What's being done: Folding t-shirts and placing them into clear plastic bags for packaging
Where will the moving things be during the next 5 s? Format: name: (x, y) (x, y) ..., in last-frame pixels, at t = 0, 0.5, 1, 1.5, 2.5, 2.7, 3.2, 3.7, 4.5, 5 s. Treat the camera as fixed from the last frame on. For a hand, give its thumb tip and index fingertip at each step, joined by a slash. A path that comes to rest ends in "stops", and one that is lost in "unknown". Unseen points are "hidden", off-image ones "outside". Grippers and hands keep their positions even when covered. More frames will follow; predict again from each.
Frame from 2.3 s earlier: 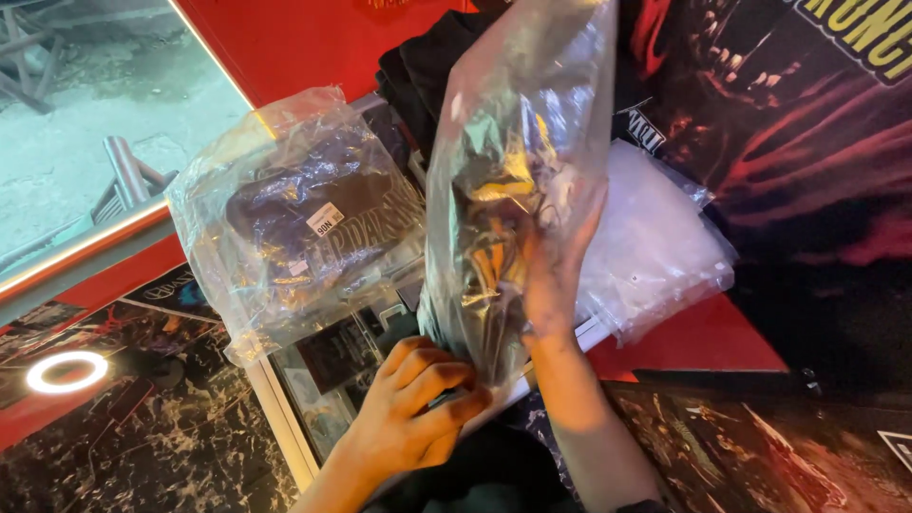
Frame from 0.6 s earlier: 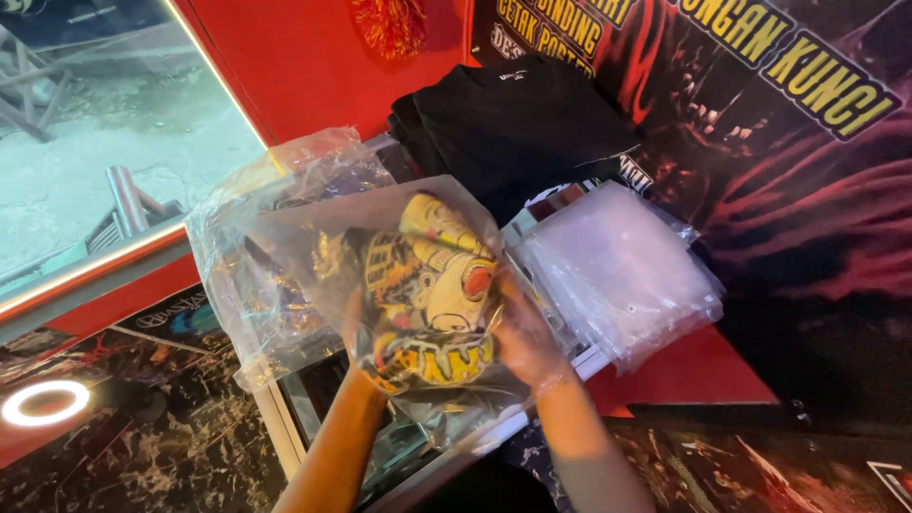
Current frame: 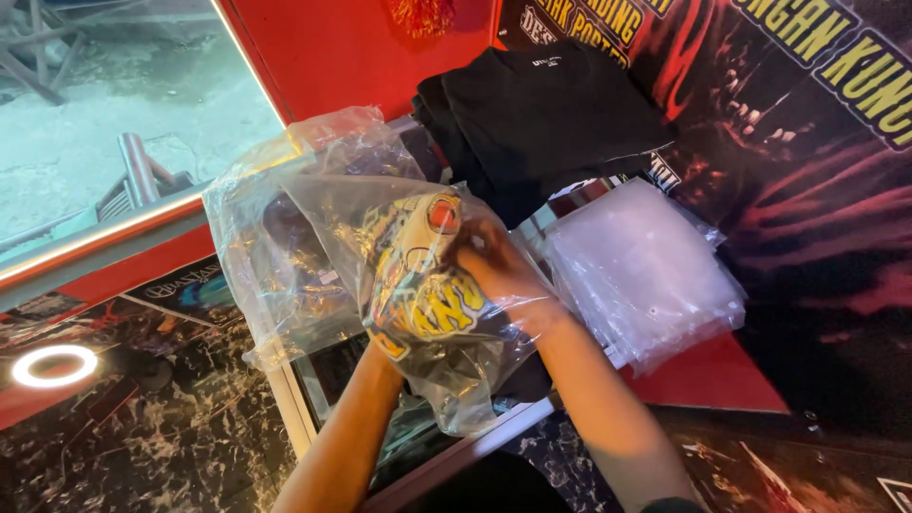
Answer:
black t-shirt with yellow cartoon print: (435, 285) (425, 276) (440, 270) (435, 276) (398, 292) (402, 297) (409, 299) (401, 297) (376, 302) (382, 306)
clear plastic bag: (420, 285) (420, 278) (441, 269) (432, 275) (402, 288) (406, 290) (406, 293) (399, 295) (371, 306) (377, 310)
left hand: (365, 271)/(369, 246) (368, 263)/(375, 233) (373, 299)/(351, 261) (439, 384)/(442, 375) (423, 394)/(429, 392) (422, 393)/(427, 387) (421, 394)/(424, 385) (419, 392)/(427, 387) (430, 428)/(434, 427) (426, 428)/(419, 439)
right hand: (437, 255)/(433, 250) (460, 238)/(468, 191) (454, 267)/(444, 231) (448, 303)/(440, 267) (414, 240)/(415, 199) (397, 264)/(417, 209) (419, 272)/(387, 246) (381, 303)/(350, 259) (338, 297)/(345, 213) (371, 318)/(366, 250)

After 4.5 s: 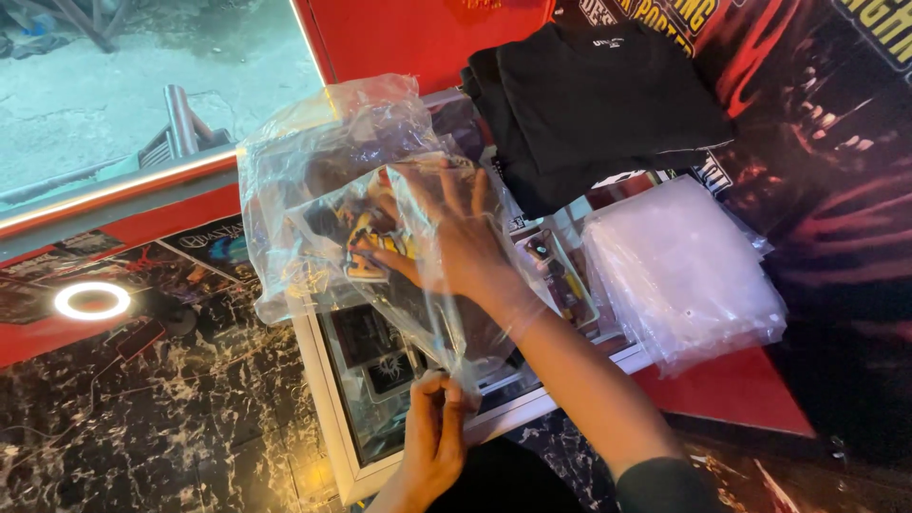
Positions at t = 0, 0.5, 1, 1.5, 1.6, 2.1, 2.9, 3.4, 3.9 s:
black t-shirt with yellow cartoon print: (420, 256) (423, 264) (452, 275) stops
clear plastic bag: (416, 259) (419, 266) (439, 272) (443, 277) (446, 276) (445, 278) (462, 287) (458, 276) (458, 276)
left hand: (452, 395)/(455, 394) (446, 395)/(438, 405) (412, 414)/(390, 384) (422, 385)/(418, 355) (422, 394)/(422, 346) (405, 387)/(408, 327) (488, 419)/(458, 359) (418, 378)/(453, 330) (447, 379)/(475, 327)
right hand: (374, 254)/(390, 171) (402, 281)/(405, 212) (515, 404)/(502, 380) (469, 390)/(456, 329) (475, 333)/(475, 301) (461, 414)/(471, 299) (531, 373)/(491, 309) (505, 354)/(491, 297) (493, 350)/(505, 280)

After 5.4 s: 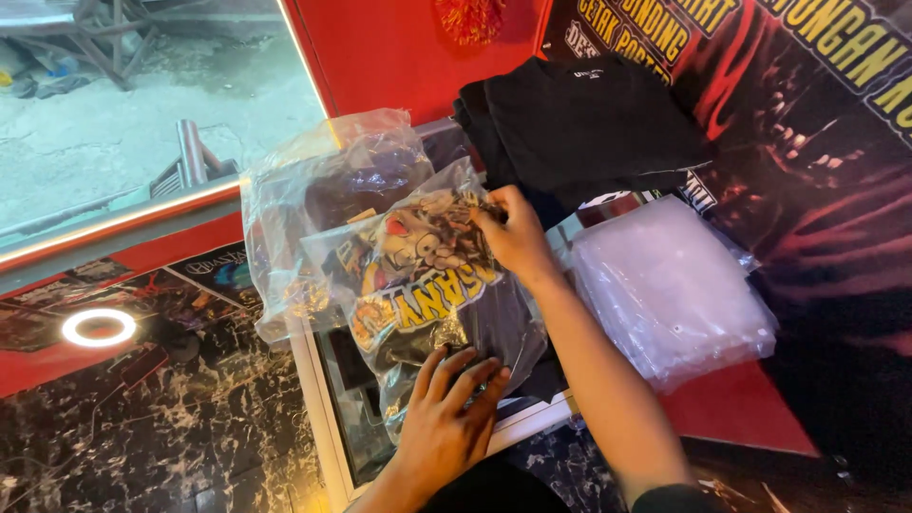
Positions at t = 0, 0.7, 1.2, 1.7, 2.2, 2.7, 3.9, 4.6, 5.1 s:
black t-shirt with yellow cartoon print: (442, 292) (437, 289) (433, 292) (429, 284) (421, 284) (418, 283) (423, 279) (426, 285) (440, 297)
clear plastic bag: (432, 292) (429, 288) (425, 291) (420, 282) (414, 282) (416, 280) (423, 277) (423, 286) (438, 298)
left hand: (495, 402)/(508, 370) (519, 389)/(531, 343) (533, 386)/(548, 353) (512, 394)/(535, 373) (501, 382)/(514, 362) (511, 388)/(523, 369) (508, 388)/(514, 376) (474, 410)/(487, 353) (468, 424)/(475, 366)
right hand: (475, 211)/(487, 201) (471, 376)/(460, 343) (393, 281)/(379, 250) (371, 248)/(375, 205) (351, 280)/(339, 256) (344, 281)/(333, 229) (398, 223)/(431, 180) (428, 277)/(440, 264) (444, 343)/(459, 283)

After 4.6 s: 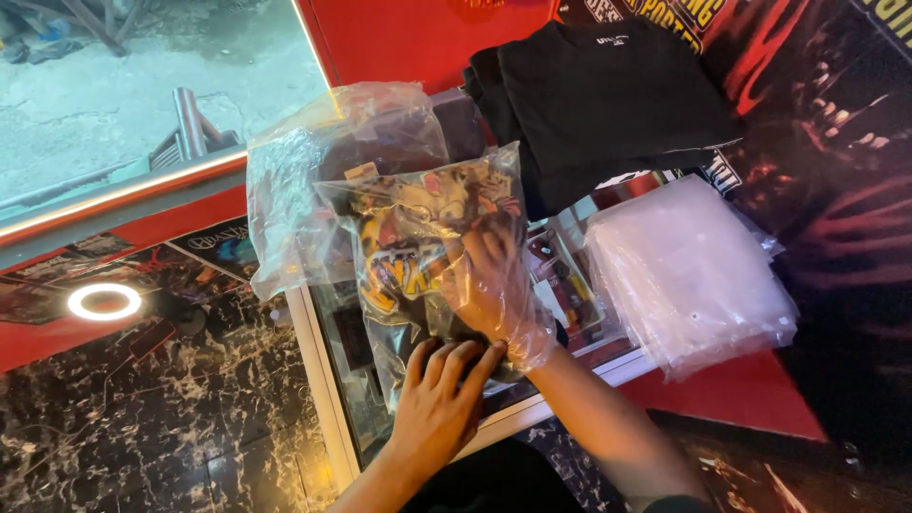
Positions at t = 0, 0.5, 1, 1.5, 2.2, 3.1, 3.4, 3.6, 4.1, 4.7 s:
black t-shirt with yellow cartoon print: (435, 271) (450, 283) (452, 286) (452, 286) (473, 372) (495, 368) (531, 357) (544, 342) (539, 273) (405, 176)
clear plastic bag: (432, 271) (447, 283) (454, 286) (450, 288) (476, 379) (495, 371) (532, 359) (542, 345) (539, 276) (411, 175)
clear plastic bag with white 90N label: (342, 174) (342, 174) (342, 174) (342, 174) (342, 174) (342, 174) (342, 174) (331, 187) (367, 287) (478, 392)
left hand: (483, 398)/(498, 341) (476, 412)/(485, 354) (442, 414)/(450, 387) (388, 366)/(354, 336) (406, 408)/(402, 354) (421, 384)/(424, 340) (362, 311)/(343, 269) (368, 278)/(347, 227) (449, 422)/(447, 393) (499, 497)/(505, 486)
right hand: (436, 261)/(450, 247) (452, 329)/(469, 268) (517, 408)/(541, 386) (564, 353)/(558, 343) (576, 354)/(558, 327) (565, 395)/(531, 378) (601, 370)/(578, 353) (613, 359)/(588, 332) (613, 277)/(581, 240) (461, 133)/(428, 149)

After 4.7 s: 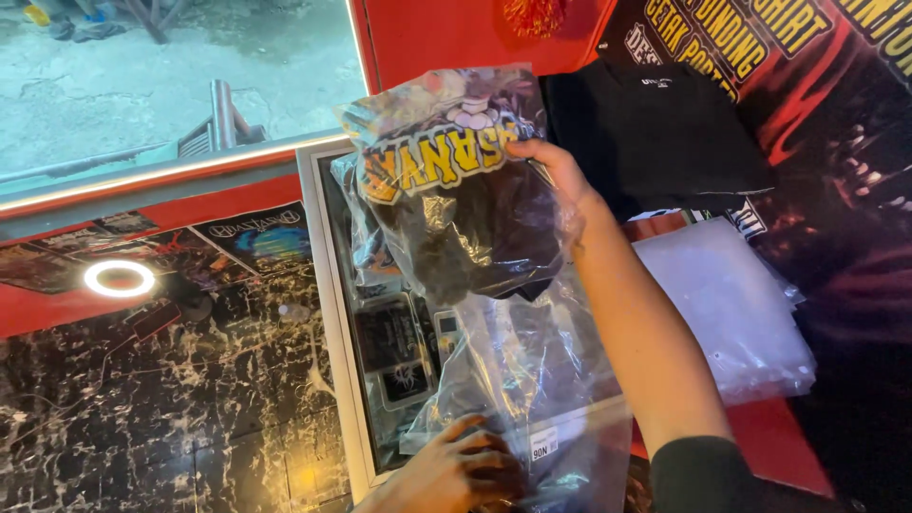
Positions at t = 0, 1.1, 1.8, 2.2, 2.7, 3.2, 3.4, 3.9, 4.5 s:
black t-shirt with yellow cartoon print: (456, 182) (454, 156) stops
clear plastic bag: (456, 182) (451, 156) stops
clear plastic bag with white 90N label: (520, 392) (517, 375) (511, 365) (499, 357) (502, 346) (540, 278) (502, 223) (502, 242) (516, 233)
left hand: (515, 503)/(520, 493) (511, 489)/(522, 477) (508, 475)/(521, 474) (509, 473)/(509, 458) (437, 410)/(457, 393) (373, 280)/(394, 251) (357, 209)/(352, 162) (385, 238)/(359, 212) (396, 251)/(393, 252)
right hand: (510, 148)/(476, 160) (465, 199)/(464, 194) (455, 248)/(453, 225) (427, 173)/(440, 128) (544, 297)/(556, 276) (701, 235)/(709, 241) (636, 224)/(651, 218) (595, 270)/(602, 280) (460, 328)/(482, 293)

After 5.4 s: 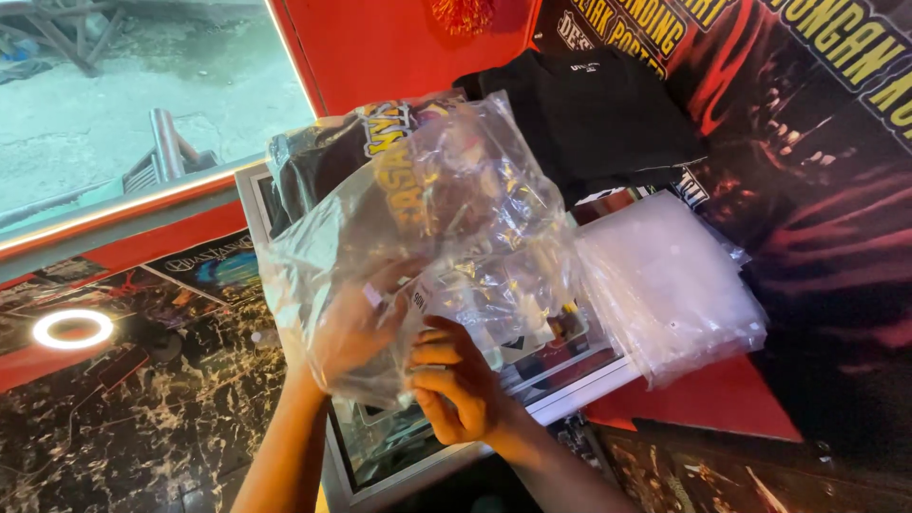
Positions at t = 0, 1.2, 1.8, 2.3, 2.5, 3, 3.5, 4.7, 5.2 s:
clear plastic bag with white 90N label: (425, 256) (435, 283) (442, 274) (446, 249) (437, 255) (449, 269) (439, 258) (442, 275) (422, 288)
left hand: (405, 294)/(417, 279) (484, 245)/(437, 197) (445, 218)/(411, 184) (417, 193)/(353, 151) (408, 185)/(346, 149) (438, 217)/(421, 171) (427, 203)/(375, 156) (448, 206)/(402, 153) (418, 201)/(361, 150)
right hand: (426, 392)/(412, 383) (446, 481)/(428, 461) (460, 223)/(477, 175) (477, 176)/(527, 127) (459, 192)/(504, 145) (484, 173)/(496, 136) (495, 170)/(542, 129) (461, 160)/(538, 137) (446, 193)/(484, 152)

